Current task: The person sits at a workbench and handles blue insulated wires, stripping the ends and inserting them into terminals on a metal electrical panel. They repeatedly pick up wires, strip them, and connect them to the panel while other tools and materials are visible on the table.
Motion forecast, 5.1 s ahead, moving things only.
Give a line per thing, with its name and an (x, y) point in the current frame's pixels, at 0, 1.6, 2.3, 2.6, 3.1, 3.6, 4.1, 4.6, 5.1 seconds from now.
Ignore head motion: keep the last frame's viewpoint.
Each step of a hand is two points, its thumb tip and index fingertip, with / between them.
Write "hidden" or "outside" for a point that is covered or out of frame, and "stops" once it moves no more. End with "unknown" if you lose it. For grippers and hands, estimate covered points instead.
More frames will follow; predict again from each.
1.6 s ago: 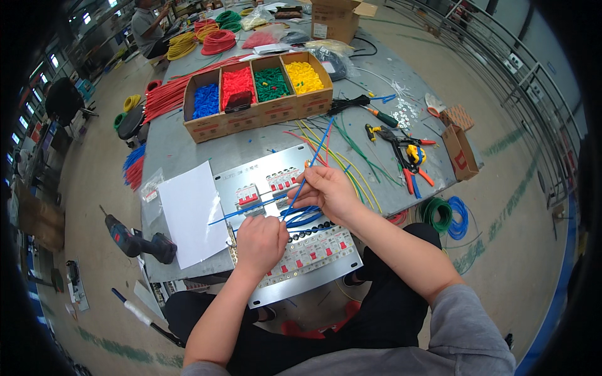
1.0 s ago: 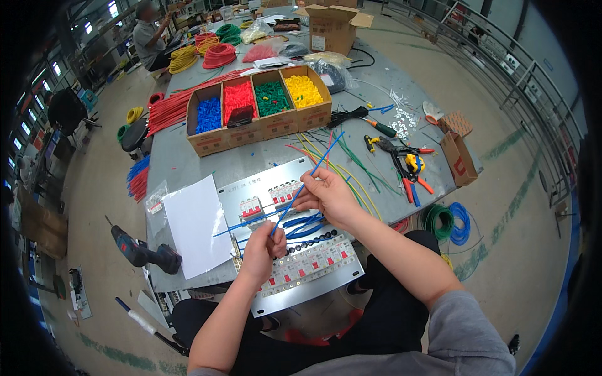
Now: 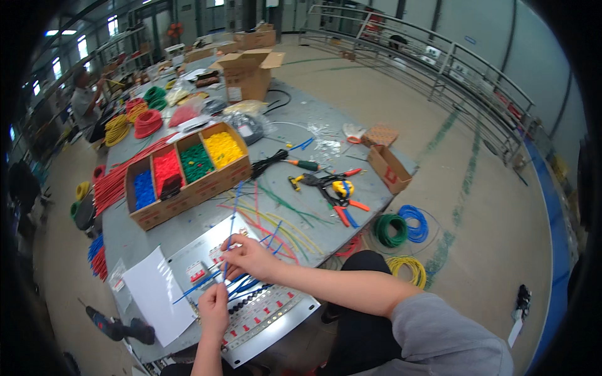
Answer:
blue insulated wire: (230, 235) (216, 246) (219, 266) stops
blue insulated wire: hidden hidden hidden hidden (232, 292) (235, 288) (224, 256) (241, 209) (238, 214)
left hand: (222, 285)/(225, 300) (196, 274)/(195, 272) (194, 284)/(192, 280) (198, 290)/(188, 280) (199, 286)/(187, 277) (228, 302)/(222, 298) (219, 292)/(219, 296) (236, 273)/(244, 285) (232, 277)/(237, 293)
right hand: (225, 254)/(223, 252) (331, 341)/(298, 348) (256, 247)/(259, 247) (254, 247)/(256, 242) (251, 257)/(248, 250) (252, 274)/(250, 270) (272, 213)/(274, 230) (239, 234)/(236, 231) (234, 246)/(234, 234)

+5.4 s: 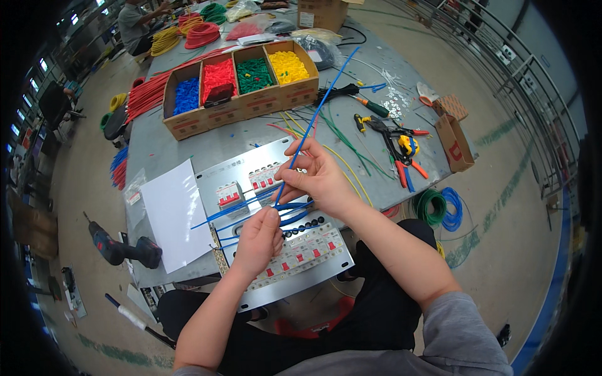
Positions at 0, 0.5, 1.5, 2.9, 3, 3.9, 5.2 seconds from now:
blue insulated wire: (309, 127) (315, 127) (298, 131) (303, 144) (306, 141) (330, 162) (358, 175)
left hand: (275, 210)/(275, 229) (276, 216)/(276, 235) (269, 211)/(273, 226) (276, 219)/(275, 237) (276, 220)/(277, 238) (285, 239)/(282, 256) (298, 236)/(291, 246)
right hand: (285, 169)/(288, 154) (303, 150)/(299, 151) (269, 202)/(267, 187) (301, 145)/(299, 138) (307, 141)/(303, 135) (356, 113)/(349, 104) (405, 113)/(398, 111)

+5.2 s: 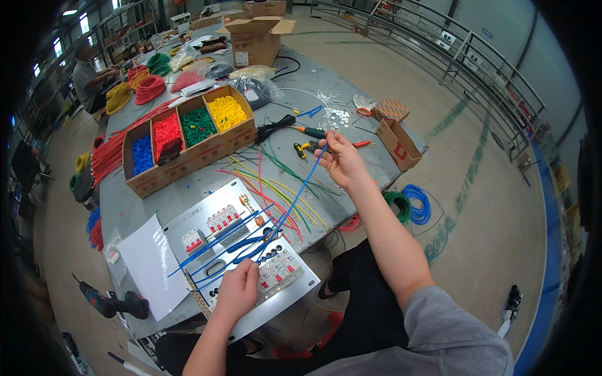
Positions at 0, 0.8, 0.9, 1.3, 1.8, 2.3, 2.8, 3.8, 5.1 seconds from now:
blue insulated wire: (294, 202) (285, 197) (283, 198) (271, 192) (248, 178) (245, 193) (257, 199) (270, 208) (272, 213)
left hand: (257, 266)/(254, 276) (247, 267)/(245, 277) (245, 268)/(246, 279) (242, 264)/(244, 272) (231, 248)/(232, 257) (231, 257)/(236, 275) (237, 269)/(240, 283) (241, 279)/(236, 282) (238, 281)/(241, 299)
right hand: (331, 133)/(326, 133) (313, 138)/(311, 131) (305, 144)/(300, 139) (281, 159)/(276, 155) (233, 203)/(234, 199) (243, 202)/(241, 193) (267, 167)/(265, 158) (290, 163)/(290, 151) (302, 154)/(301, 145)

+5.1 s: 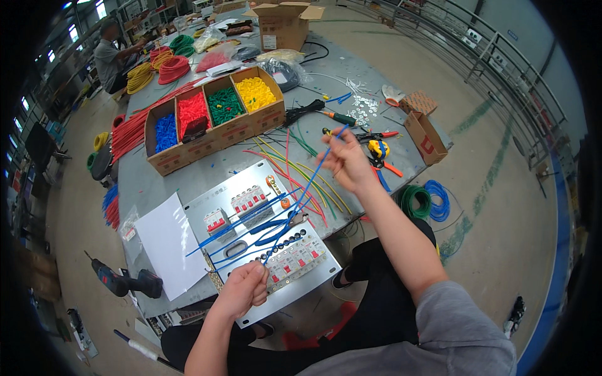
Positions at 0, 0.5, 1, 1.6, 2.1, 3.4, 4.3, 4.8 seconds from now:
blue insulated wire: (303, 196) (305, 198) (306, 196) (300, 188) (303, 179) (295, 184) (281, 177) (283, 175)
left hand: (262, 263)/(263, 282) (266, 265)/(268, 282) (266, 265)/(267, 281) (259, 258)/(260, 270) (257, 255)/(254, 259) (254, 261)/(249, 266) (252, 248)/(258, 264) (249, 253)/(255, 268)
right hand: (336, 138)/(335, 129) (328, 149)/(324, 132) (338, 142)/(334, 138) (345, 122)/(327, 131) (343, 110)/(330, 125) (321, 124)/(322, 123) (299, 126)/(289, 126) (304, 127)/(300, 124)

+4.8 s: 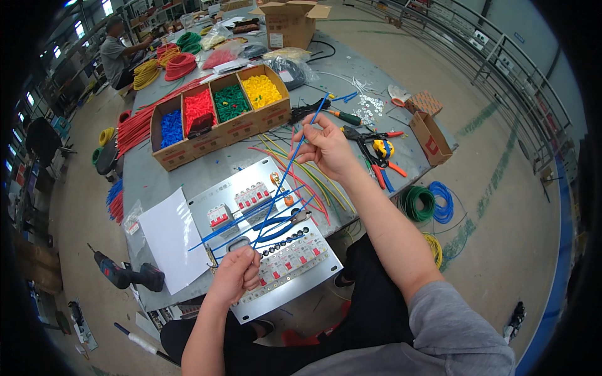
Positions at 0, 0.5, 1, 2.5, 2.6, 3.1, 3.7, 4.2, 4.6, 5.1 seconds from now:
blue insulated wire: (252, 211) (252, 211) (252, 211) (252, 211) (252, 211) (253, 211) (247, 198) (245, 200) (231, 171) (236, 193)
blue insulated wire: (244, 218) (244, 218) (244, 218) (244, 218) (244, 218) (245, 217) (235, 208) (235, 208) (225, 181) (226, 200)
blue insulated wire: (286, 172) (290, 176) (274, 172) (252, 209) (252, 209) (255, 208) (249, 195) (237, 196) (232, 168) (218, 194)
left hand: (250, 249)/(256, 265) (251, 251)/(254, 264) (248, 248)/(253, 261) (202, 244)/(199, 239) (203, 244)/(200, 239) (212, 242)/(208, 236) (203, 234)/(201, 236) (205, 227)/(204, 229) (197, 214)/(198, 215) (197, 219)/(191, 210)
right hand: (308, 125)/(304, 122) (317, 117)/(304, 130) (256, 191)/(254, 179) (308, 180)/(307, 177) (308, 180)/(307, 177) (303, 181)/(304, 177) (302, 166)/(303, 160) (286, 174)/(290, 161) (292, 157)/(296, 139) (294, 165)/(293, 159)

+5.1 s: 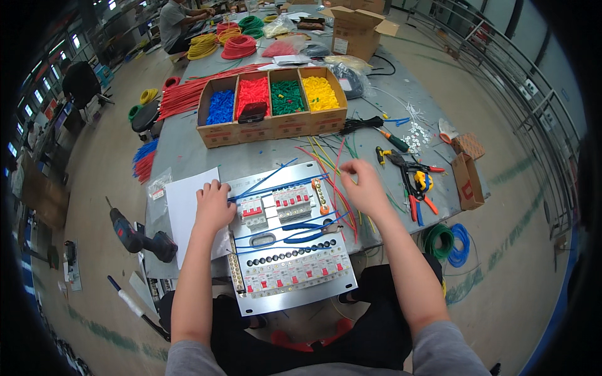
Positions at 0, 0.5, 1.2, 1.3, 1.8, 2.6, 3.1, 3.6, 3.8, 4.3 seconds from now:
blue insulated wire: (290, 231) (290, 231) (295, 232) (299, 223) (335, 170) (348, 169) (359, 168) (356, 171) (344, 173) (338, 177)
right hand: (343, 177)/(343, 171) (315, 233)/(311, 224) (315, 231)/(315, 226) (322, 226)/(320, 220) (315, 206)/(311, 202) (333, 180)/(326, 175) (333, 185)/(331, 182) (358, 163)/(337, 162) (331, 183)/(320, 175) (310, 209)/(309, 187)

